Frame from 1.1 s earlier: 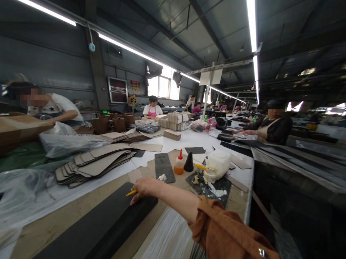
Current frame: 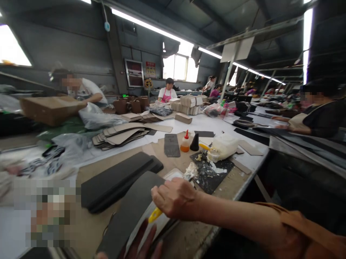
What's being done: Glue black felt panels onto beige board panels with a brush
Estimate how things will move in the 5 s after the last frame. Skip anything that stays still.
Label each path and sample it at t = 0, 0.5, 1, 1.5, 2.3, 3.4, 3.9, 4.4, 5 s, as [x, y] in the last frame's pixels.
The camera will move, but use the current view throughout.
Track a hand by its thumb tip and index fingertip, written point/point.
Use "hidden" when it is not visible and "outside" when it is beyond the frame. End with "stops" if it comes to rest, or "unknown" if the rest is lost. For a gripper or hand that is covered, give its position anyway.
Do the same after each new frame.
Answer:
yellow-handled glue brush: [165, 201] [224, 237] [217, 215] [187, 170] [185, 174] [189, 183] [190, 183] [189, 183] [202, 200]
black felt panel: [129, 214] outside [162, 258] [158, 208] [156, 210] [150, 227] [154, 224] [152, 231] [147, 243]
beige board panel: [153, 219] [153, 219] [153, 219] [153, 219] [153, 219] [139, 228] [138, 232] [138, 238] [138, 239]
right hand: [157, 196]/[155, 196] [202, 213]/[207, 229] [199, 216]/[208, 220] [181, 175]/[185, 176] [181, 176]/[184, 178] [182, 189]/[189, 190] [182, 191]/[190, 191] [182, 190]/[189, 191] [187, 202]/[195, 206]

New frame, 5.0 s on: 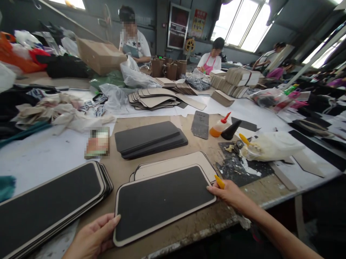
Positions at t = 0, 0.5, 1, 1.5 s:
left hand: [124, 217]/[126, 218] [122, 220]/[122, 220] [121, 215]/[119, 225] [117, 216]/[121, 220]

